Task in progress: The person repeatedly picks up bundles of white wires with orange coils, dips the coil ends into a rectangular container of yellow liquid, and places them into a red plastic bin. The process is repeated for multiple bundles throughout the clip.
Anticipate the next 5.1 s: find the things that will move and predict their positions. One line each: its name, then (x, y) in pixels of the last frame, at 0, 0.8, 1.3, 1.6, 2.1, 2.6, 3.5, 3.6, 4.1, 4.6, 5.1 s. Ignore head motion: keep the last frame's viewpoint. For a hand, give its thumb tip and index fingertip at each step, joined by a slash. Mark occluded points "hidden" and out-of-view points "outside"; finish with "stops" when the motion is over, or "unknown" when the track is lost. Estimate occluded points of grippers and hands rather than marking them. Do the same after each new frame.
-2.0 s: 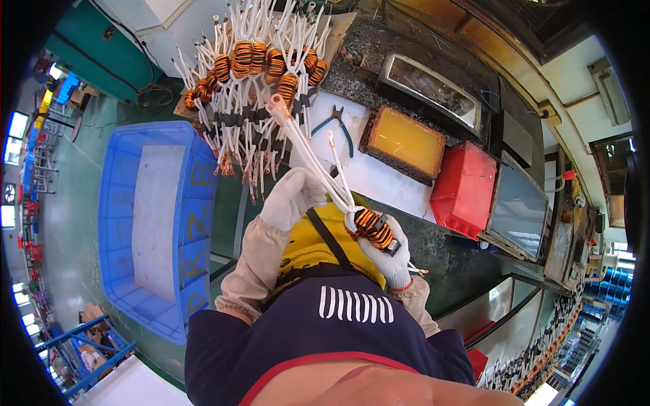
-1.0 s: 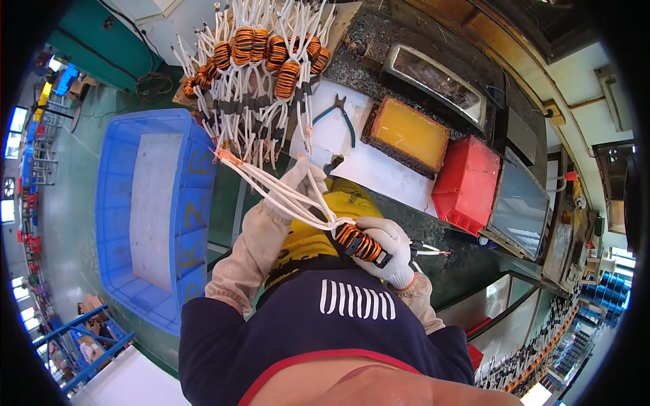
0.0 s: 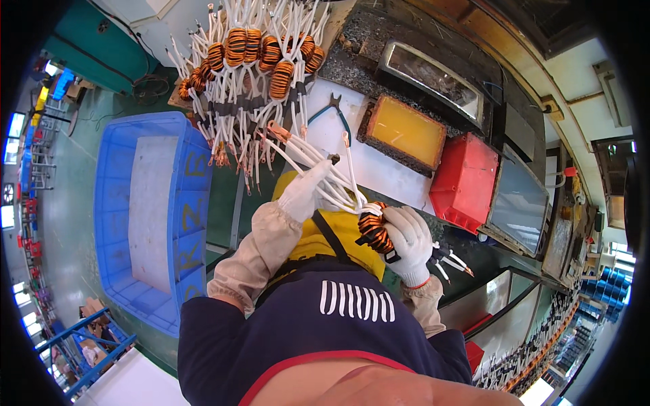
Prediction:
orange wound coil with white wires: (376, 228) (439, 241) (471, 226) (473, 217) (469, 213) (478, 216) (432, 206) (431, 205) (439, 207) (470, 188) (490, 167)
left hand: (323, 164)/(337, 171) (401, 178)/(405, 178) (425, 166)/(439, 175) (427, 165)/(440, 171) (423, 165)/(437, 172) (432, 161)/(443, 166) (419, 185)/(432, 186) (418, 185)/(431, 186) (428, 209)/(436, 188) (464, 155)/(474, 157) (465, 122)/(479, 131)
right hand: (387, 234)/(389, 225) (434, 254)/(450, 239) (480, 245)/(488, 225) (487, 233)/(491, 214) (484, 226)/(487, 211) (475, 232)/(488, 213) (436, 213)/(431, 207) (435, 212)/(430, 207) (428, 220)/(434, 206) (469, 209)/(482, 191) (497, 192)/(504, 174)

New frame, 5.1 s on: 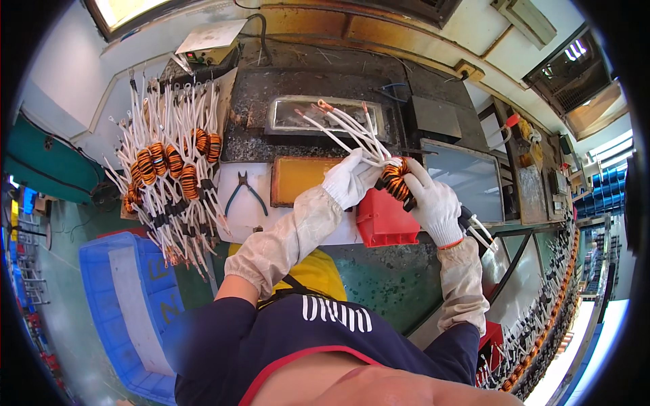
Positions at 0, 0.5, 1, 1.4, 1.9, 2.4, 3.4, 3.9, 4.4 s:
orange wound coil with white wires: (397, 180) (394, 163) (390, 161) stops
left hand: (357, 148)/(375, 149) (355, 139)/(369, 141) stops
right hand: (414, 200)/(412, 182) (412, 179)/(407, 164) (409, 176)/(404, 160) (405, 172)/(402, 155) (403, 172)/(400, 153) (407, 171)/(399, 154) stops

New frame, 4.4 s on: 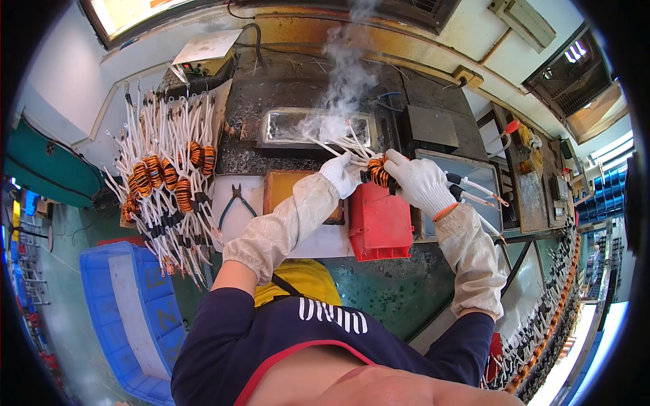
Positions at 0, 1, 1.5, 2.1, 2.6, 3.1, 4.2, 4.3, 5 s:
orange wound coil with white wires: (382, 172) (404, 183) (413, 196) (412, 184) (386, 163) stops
left hand: (346, 151)/(358, 153) (369, 159)/(380, 162) (375, 166)/(388, 169) (357, 169)/(371, 174) (370, 245)/(374, 232) stops
right hand: (402, 185)/(395, 169) (420, 201)/(419, 185) (430, 212)/(428, 197) (417, 194)/(414, 189) (395, 164)/(388, 164) stops

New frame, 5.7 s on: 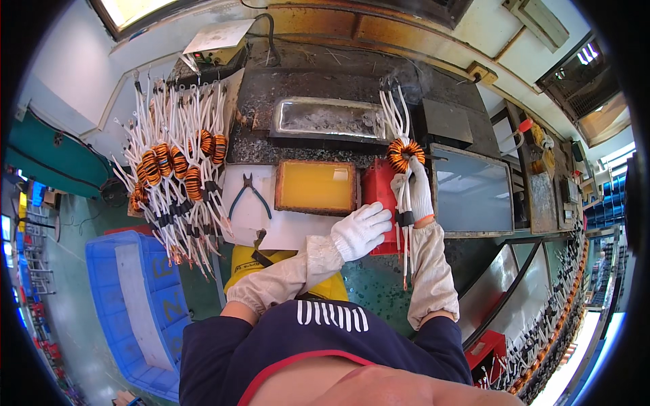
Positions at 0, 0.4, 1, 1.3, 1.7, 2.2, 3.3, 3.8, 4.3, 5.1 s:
orange wound coil with white wires: (405, 155) (407, 156) (415, 174) (415, 192) (408, 201) (398, 191) (415, 235) (431, 263) (427, 262) (435, 265)
left hand: (381, 238)/(388, 224) (381, 238)/(387, 225) (398, 197)/(397, 185) (411, 216)/(397, 192) (408, 238)/(398, 196) (400, 232)/(390, 195) (379, 274)/(384, 264) (396, 321)/(413, 299) (393, 319)/(407, 299) (384, 314)/(396, 293)
right hand: (416, 159)/(408, 158) (417, 160)/(409, 158) (429, 185)/(417, 181) (433, 207)/(410, 199) (414, 209)/(392, 192) (405, 215)/(387, 202) (436, 246)/(422, 222) (448, 269)/(443, 255) (443, 266)/(435, 254) (435, 265)/(430, 267)

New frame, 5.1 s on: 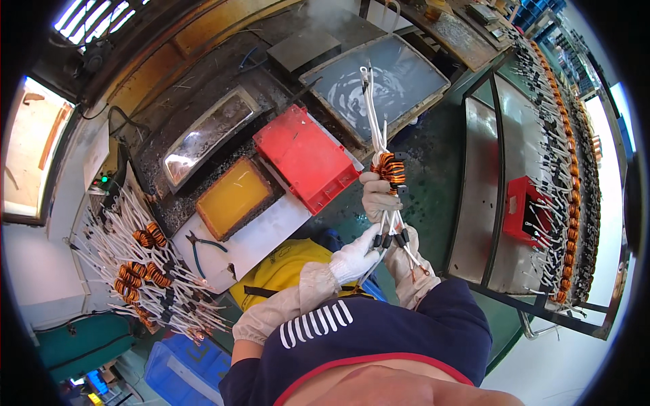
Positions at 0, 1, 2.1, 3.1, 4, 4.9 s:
orange wound coil with white wires: (391, 173) (378, 126) (311, 158) (306, 162) stops
left hand: (377, 255)/(376, 226) (353, 224)/(340, 187) (265, 229)/(273, 199) (253, 216)/(240, 184) (265, 214)/(248, 178) (293, 242)/(291, 224)
right hand: (388, 174)/(383, 180) (389, 131)/(378, 126) (310, 167)/(312, 156) (324, 191)/(320, 188) (320, 187)/(314, 189) (360, 203)/(357, 193)

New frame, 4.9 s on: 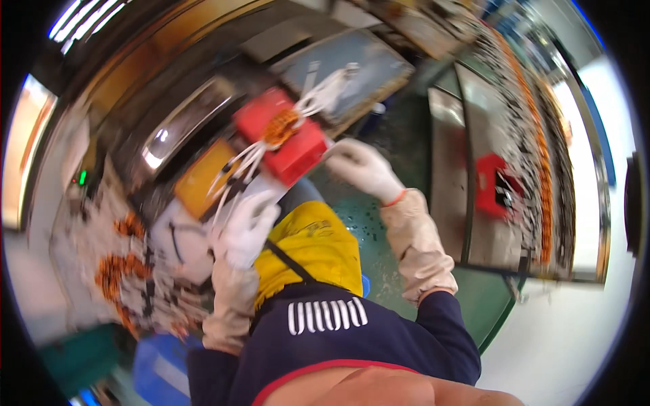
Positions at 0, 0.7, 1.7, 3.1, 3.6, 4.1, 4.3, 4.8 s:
orange wound coil with white wires: (281, 128) (281, 128) (281, 128) (281, 128) (270, 135) stops
left hand: (270, 211)/(267, 195) (292, 232)/(300, 223) (413, 177)/(409, 179) (351, 165)/(351, 163) (252, 204)/(255, 196) (227, 199)/(219, 193) (221, 206)/(218, 206) (253, 192)/(256, 187)
right hand: (329, 165)/(325, 158) (301, 140)/(284, 123) (570, 256)/(575, 270) (373, 97)/(364, 86) (284, 138)/(257, 125) (283, 140)/(258, 130) (281, 141)/(255, 130) (280, 140)/(251, 130)

